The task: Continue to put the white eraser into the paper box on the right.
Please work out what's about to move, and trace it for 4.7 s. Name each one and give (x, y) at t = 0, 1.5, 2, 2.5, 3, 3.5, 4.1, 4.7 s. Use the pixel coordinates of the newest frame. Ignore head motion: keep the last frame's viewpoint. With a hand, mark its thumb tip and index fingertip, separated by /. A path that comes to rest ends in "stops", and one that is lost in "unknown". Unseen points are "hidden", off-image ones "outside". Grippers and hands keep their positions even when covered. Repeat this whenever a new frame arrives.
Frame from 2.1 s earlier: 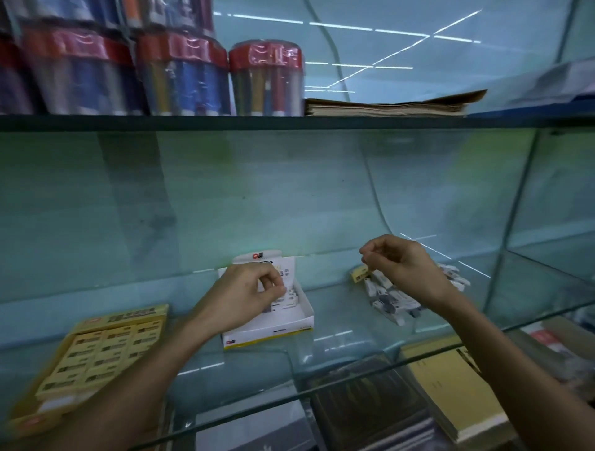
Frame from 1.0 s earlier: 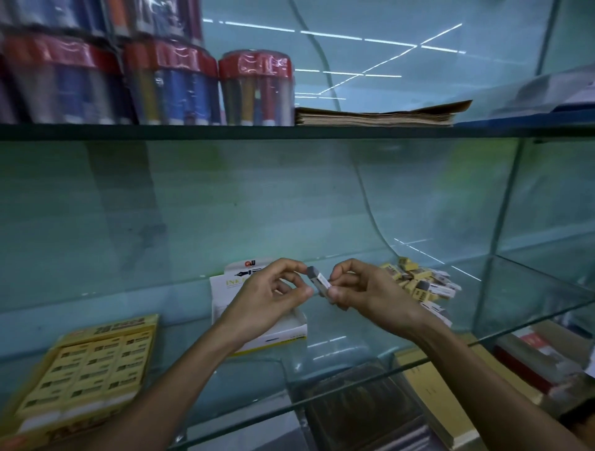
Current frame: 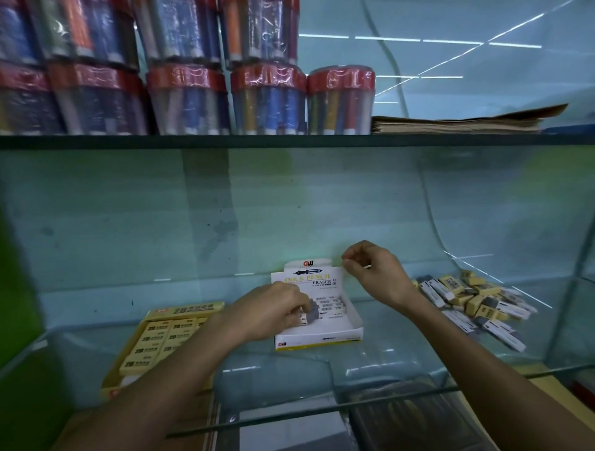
white eraser with grey tip: hidden (409, 293) (361, 293) (349, 293) (325, 306) hidden hidden hidden
yellow 2B eraser: hidden hidden hidden hidden hidden hidden (446, 281) (400, 265)
left hand: (302, 314)/(308, 310) (370, 303)/(373, 296) (354, 294)/(356, 286) (339, 292)/(338, 284) (283, 267)/(286, 265) (311, 275)/(315, 275) (361, 287)/(371, 284) (353, 287)/(356, 279)
right hand: (347, 260)/(345, 259) (423, 300)/(414, 293) (368, 300)/(368, 287) (350, 299)/(348, 288) (335, 312)/(330, 306) (379, 300)/(380, 299) (443, 280)/(453, 286) (400, 272)/(403, 270)

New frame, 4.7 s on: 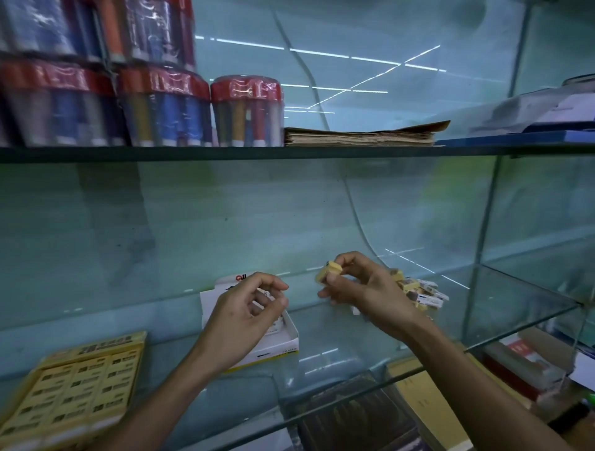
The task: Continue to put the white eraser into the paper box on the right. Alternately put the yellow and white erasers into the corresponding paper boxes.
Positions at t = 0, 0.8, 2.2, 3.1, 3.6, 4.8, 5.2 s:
yellow 2B eraser: (329, 272) (258, 292) (227, 296) (8, 430) (9, 442) hidden hidden
white eraser with grey tip: hidden hidden hidden hidden hidden (378, 289) (365, 273)
left hand: (284, 299)/(286, 290) (242, 296)/(239, 298) (179, 292)/(184, 286) outside outside (270, 302)/(276, 301) (254, 294)/(260, 292)
right hand: (329, 279)/(333, 275) (269, 310)/(269, 285) (232, 300)/(213, 284) outside (3, 441)/outside (383, 302)/(386, 299) (381, 279)/(381, 292)

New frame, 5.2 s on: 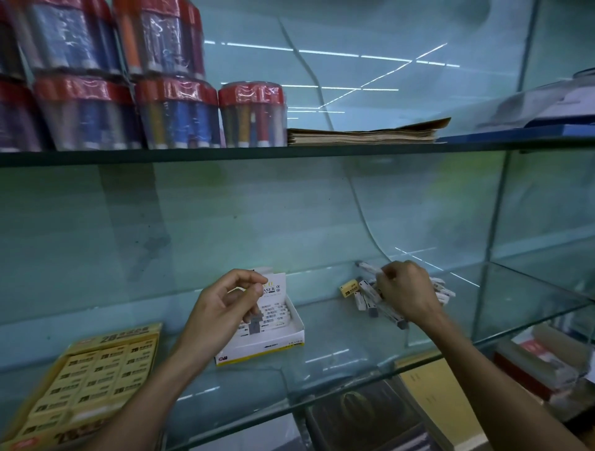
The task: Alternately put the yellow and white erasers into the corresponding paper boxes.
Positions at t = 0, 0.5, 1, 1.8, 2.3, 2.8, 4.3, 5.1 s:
white eraser with grey tip: (370, 269) (278, 271) (236, 288) (244, 328) hidden hidden hidden hidden
white eraser with grey tip: (369, 291) (369, 291) (369, 291) (369, 291) (369, 291) (362, 282) (273, 323) hidden
left hand: (260, 287)/(266, 285) (253, 291)/(251, 279) (235, 291)/(234, 286) (235, 325)/(241, 324) (296, 309)/(301, 309) (285, 304)/(291, 305) (232, 290)/(235, 290) (273, 288)/(277, 289)
right hand: (385, 275)/(386, 287) (292, 287)/(280, 293) (276, 295)/(267, 296) (318, 281)/(310, 278) (382, 277)/(380, 278) (362, 276)/(372, 289) (286, 299)/(290, 300) (353, 290)/(352, 277)

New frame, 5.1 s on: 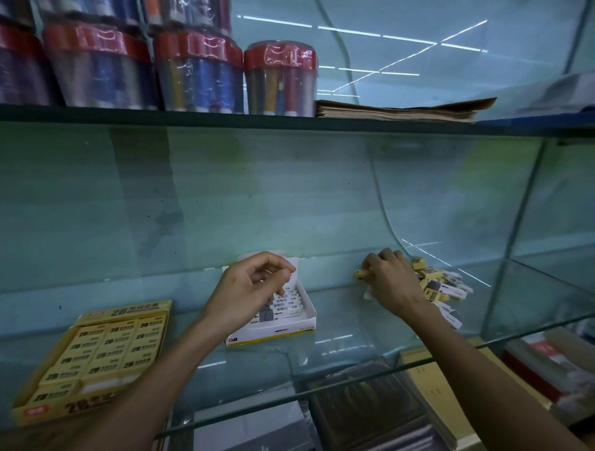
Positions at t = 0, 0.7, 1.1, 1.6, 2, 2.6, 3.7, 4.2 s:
yellow 2B eraser: (363, 274) (270, 287) (169, 288) (90, 373) (79, 383) (73, 389) hidden hidden
left hand: (287, 272)/(292, 274) (269, 293)/(277, 276) (182, 298)/(183, 282) (112, 376)/(127, 354) (97, 389)/(113, 368) (101, 386)/(124, 379) (289, 287)/(298, 285) (285, 278)/(293, 277)
right hand: (366, 280)/(366, 266) (282, 287)/(282, 269) (243, 287)/(239, 280) (216, 288)/(213, 281) (213, 286)/(210, 280) (212, 284)/(208, 280) (379, 276)/(372, 266) (378, 265)/(375, 262)

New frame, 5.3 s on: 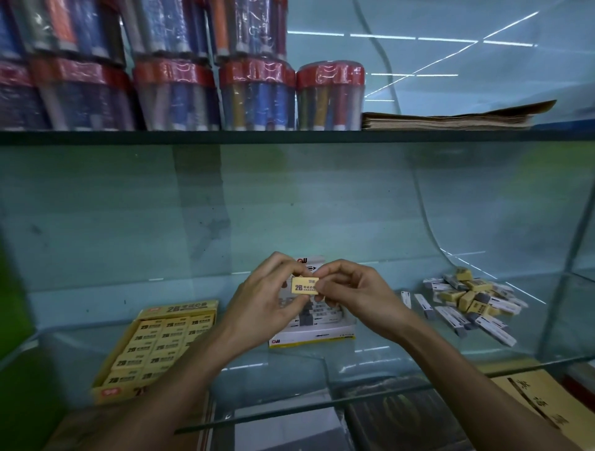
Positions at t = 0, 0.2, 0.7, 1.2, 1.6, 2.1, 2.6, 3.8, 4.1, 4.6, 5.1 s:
yellow 2B eraser: (305, 285) (271, 280) (199, 332) (190, 361) (193, 357) hidden hidden hidden hidden hidden hidden
white eraser with grey tip: (405, 299) (405, 299) (405, 299) (405, 299) (405, 299) (409, 302) (412, 305) (308, 294) (296, 322) (293, 326) hidden
left hand: (309, 296)/(311, 276) (272, 292)/(277, 273) (199, 343)/(213, 320) (191, 367)/(206, 356) (202, 358)/(211, 348) (312, 305)/(314, 304) (338, 293)/(345, 294) (297, 294)/(301, 291) (293, 321)/(292, 318) (287, 320)/(285, 319) (357, 301)/(360, 303)
right hand: (318, 288)/(315, 280) (317, 283)/(314, 276) (299, 280)/(295, 276) (292, 280)/(290, 280) (308, 278)/(305, 279) (382, 283)/(381, 284) (405, 290)/(408, 282) (341, 270)/(338, 265) (355, 272)/(351, 268) (374, 270)/(370, 267) (415, 304)/(421, 290)

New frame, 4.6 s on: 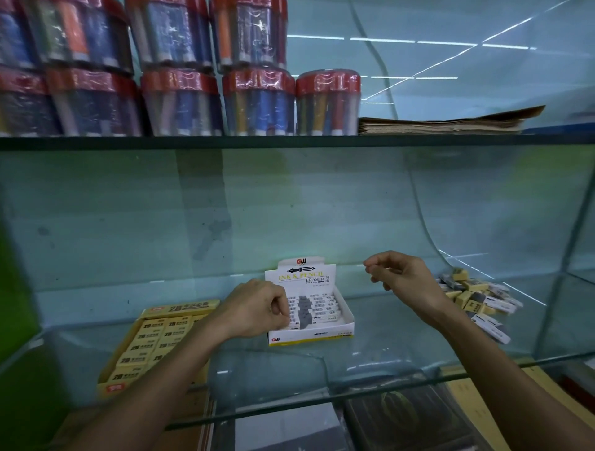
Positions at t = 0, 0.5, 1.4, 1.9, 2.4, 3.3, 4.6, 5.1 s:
white eraser with grey tip: hidden (420, 300) (357, 280) (350, 265) (322, 307) hidden hidden hidden
white eraser with grey tip: hidden hidden hidden hidden hidden hidden (390, 293) (313, 300)
left hand: (286, 319)/(284, 318) (354, 299)/(357, 301) (341, 280)/(344, 275) (334, 272)/(332, 267) (287, 261)/(290, 259) (339, 271)/(344, 270) (382, 290)/(387, 283) (306, 306)/(308, 300)
right hand: (371, 270)/(367, 267) (411, 303)/(417, 290) (383, 268)/(373, 265) (356, 273)/(353, 264) (325, 304)/(314, 293) (408, 305)/(411, 305) (393, 300)/(395, 278) (374, 279)/(372, 275)

